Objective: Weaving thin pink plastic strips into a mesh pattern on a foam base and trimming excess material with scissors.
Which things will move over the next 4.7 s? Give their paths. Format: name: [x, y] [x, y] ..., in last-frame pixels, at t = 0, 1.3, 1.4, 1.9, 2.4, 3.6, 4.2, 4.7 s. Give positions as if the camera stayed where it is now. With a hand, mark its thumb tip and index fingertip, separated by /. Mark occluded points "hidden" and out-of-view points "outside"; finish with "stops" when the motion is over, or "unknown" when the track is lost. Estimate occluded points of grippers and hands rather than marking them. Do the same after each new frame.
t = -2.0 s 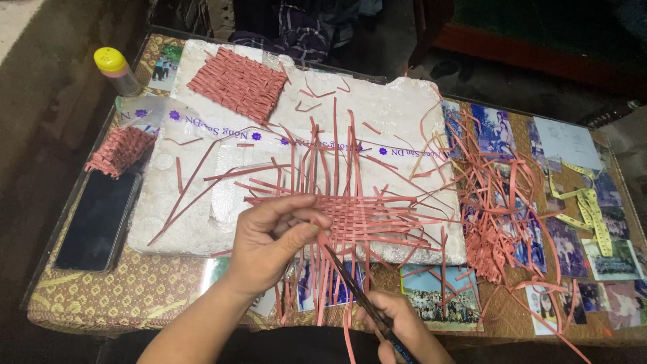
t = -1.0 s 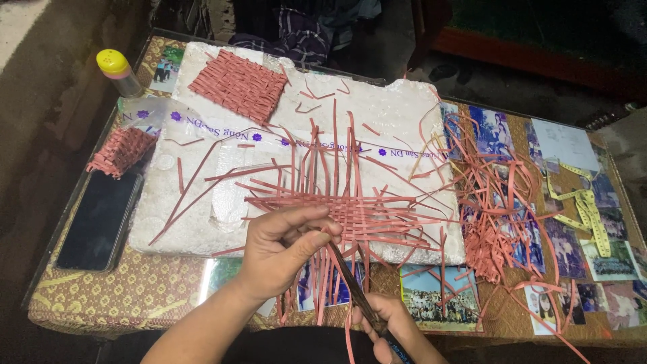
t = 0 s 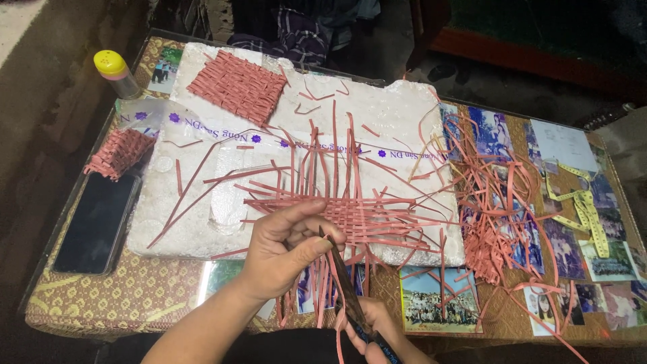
large black-handled scissors: [354, 306] [394, 311] [398, 310] [412, 298] [463, 271] [543, 189] [403, 234] [503, 236]
thin split pink plastic strip: [337, 283] [146, 108] [137, 100] [207, 147] stops
wide pink plastic strap: hidden hidden hidden hidden hidden [535, 183] [417, 253] [429, 244]
right hand: [343, 315]/[335, 326] [397, 326]/[377, 334] [387, 317]/[379, 331] [420, 323]/[389, 321] [433, 294]/[445, 286] [513, 199]/[523, 202] [368, 256]/[383, 252] [417, 247]/[416, 252]

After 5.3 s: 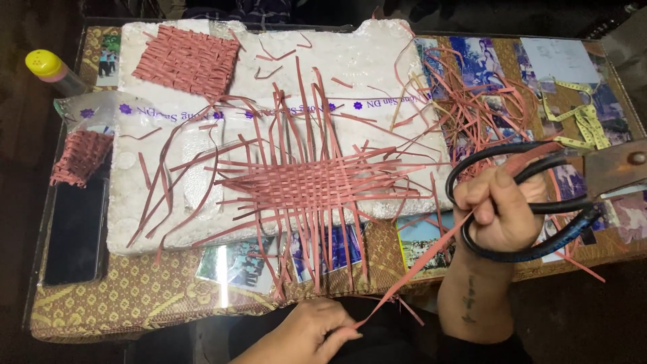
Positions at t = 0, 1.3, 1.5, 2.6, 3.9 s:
large black-handled scissors: [586, 177] [536, 231] [424, 267] [365, 260] [372, 257]
wide pink plastic strap: [463, 220] [200, 192] [142, 182] [240, 88] [267, 79]
left hand: [358, 330]/[356, 332] [314, 282]/[314, 293] [274, 222]/[282, 230] [325, 187]/[325, 186] [333, 183]/[333, 179]
right hand: [495, 174]/[486, 194] [497, 259]/[473, 239] [422, 309]/[400, 272] [366, 252]/[346, 267] [367, 265]/[358, 274]

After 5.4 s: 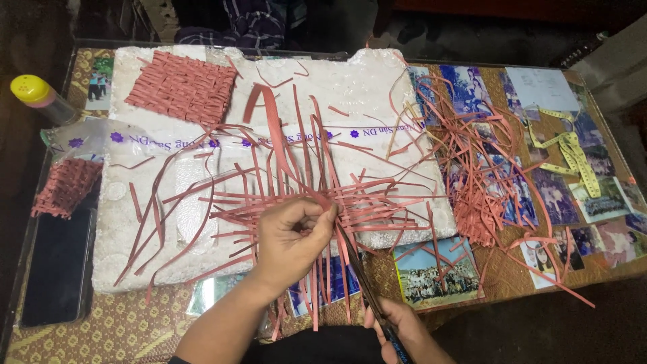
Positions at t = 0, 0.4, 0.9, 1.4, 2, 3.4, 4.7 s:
wide pink plastic strap: [278, 142] [283, 150] [278, 153] [276, 152] [295, 154] [275, 146] [322, 187]
left hand: [333, 212]/[329, 227] [334, 215]/[336, 225] [334, 218]/[333, 227] [311, 216]/[315, 202] [310, 214]/[310, 211] [287, 215]/[283, 201] [304, 214]/[302, 204]
right hand: [372, 331]/[367, 325] [376, 337]/[371, 325] [366, 321]/[370, 325] [365, 325]/[366, 325] [367, 339]/[358, 314] [360, 327]/[356, 324] [375, 338]/[360, 315]

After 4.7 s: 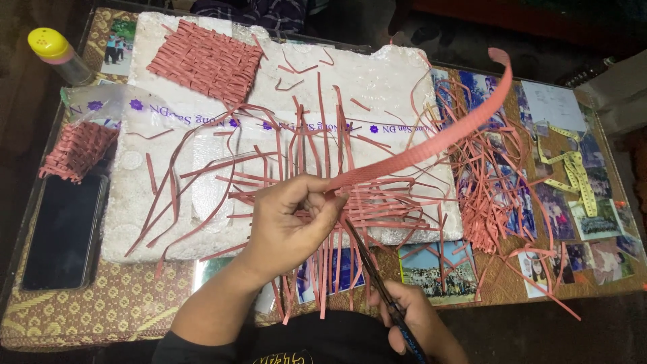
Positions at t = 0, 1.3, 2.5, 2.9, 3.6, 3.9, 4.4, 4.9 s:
wide pink plastic strap: [364, 174] [354, 164] [360, 184] [308, 174] [349, 201] [346, 194] [316, 179] [335, 193]
left hand: [342, 200]/[342, 189] [340, 203]/[332, 195] [341, 204]/[344, 200] [329, 200]/[321, 216] [335, 207]/[340, 212] [342, 207]/[343, 214] [337, 197]/[324, 213] [348, 201]/[336, 217]
right hand: [391, 328]/[370, 306] [395, 337]/[373, 313] [372, 328]/[376, 312] [388, 338]/[371, 316] [378, 325]/[377, 308] [372, 324]/[380, 308] [375, 327]/[374, 308] [397, 335]/[372, 305]

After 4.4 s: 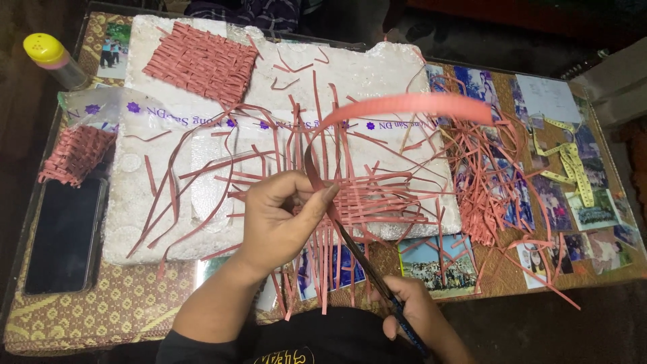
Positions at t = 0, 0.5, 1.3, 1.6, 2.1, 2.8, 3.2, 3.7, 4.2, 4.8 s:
large black-handled scissors: [378, 283] [382, 283] [379, 284] [382, 288] [384, 288] [386, 290] [390, 298] [381, 296] [381, 294] [365, 295]
wide pink plastic strap: [313, 174] [332, 187] [301, 184] [312, 193] [325, 193] [335, 194] [331, 205] [335, 215] [341, 218] [334, 213]
left hand: [335, 191]/[322, 208] [345, 195]/[334, 211] [318, 190]/[303, 207] [337, 195]/[328, 203] [332, 195]/[326, 211] [336, 199]/[327, 216] [346, 205]/[341, 210] [350, 204]/[342, 213] [354, 208]/[346, 217] [336, 204]/[342, 206]
right hand: [376, 321]/[374, 302] [397, 326]/[373, 298] [379, 320]/[389, 304] [384, 327]/[366, 290] [382, 321]/[364, 291] [381, 327]/[383, 305] [402, 353]/[374, 278] [379, 302]/[365, 296] [385, 334]/[371, 301] [376, 330]/[364, 285]

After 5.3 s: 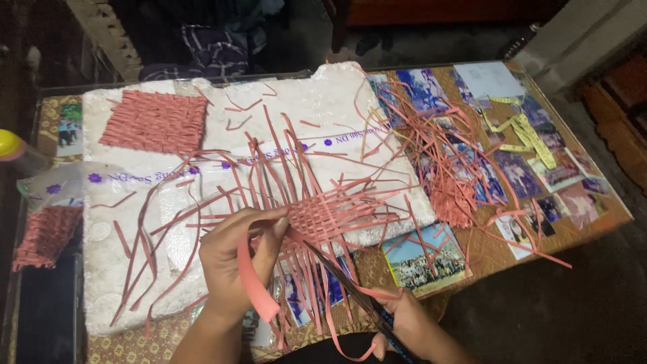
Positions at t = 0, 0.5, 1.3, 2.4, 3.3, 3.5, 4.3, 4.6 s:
large black-handled scissors: [364, 299] [368, 295] [370, 300] [370, 282] [362, 271] [360, 268] [362, 279] [362, 287]
wide pink plastic strap: [286, 226] [299, 239] [307, 246] [305, 233] [301, 226] [302, 224] [285, 234] [286, 240]
left hand: [285, 223]/[289, 213] [292, 225]/[299, 220] [300, 227]/[303, 215] [306, 224]/[307, 219] [305, 218]/[297, 229] [304, 215]/[290, 231] [270, 224]/[270, 221] [277, 224]/[271, 224]
right hand: [367, 336]/[364, 288] [396, 294]/[351, 299] [362, 310]/[361, 307] [373, 306]/[373, 305] [372, 299]/[364, 294] [361, 296]/[348, 286] [374, 314]/[351, 286] [373, 274]/[353, 291]

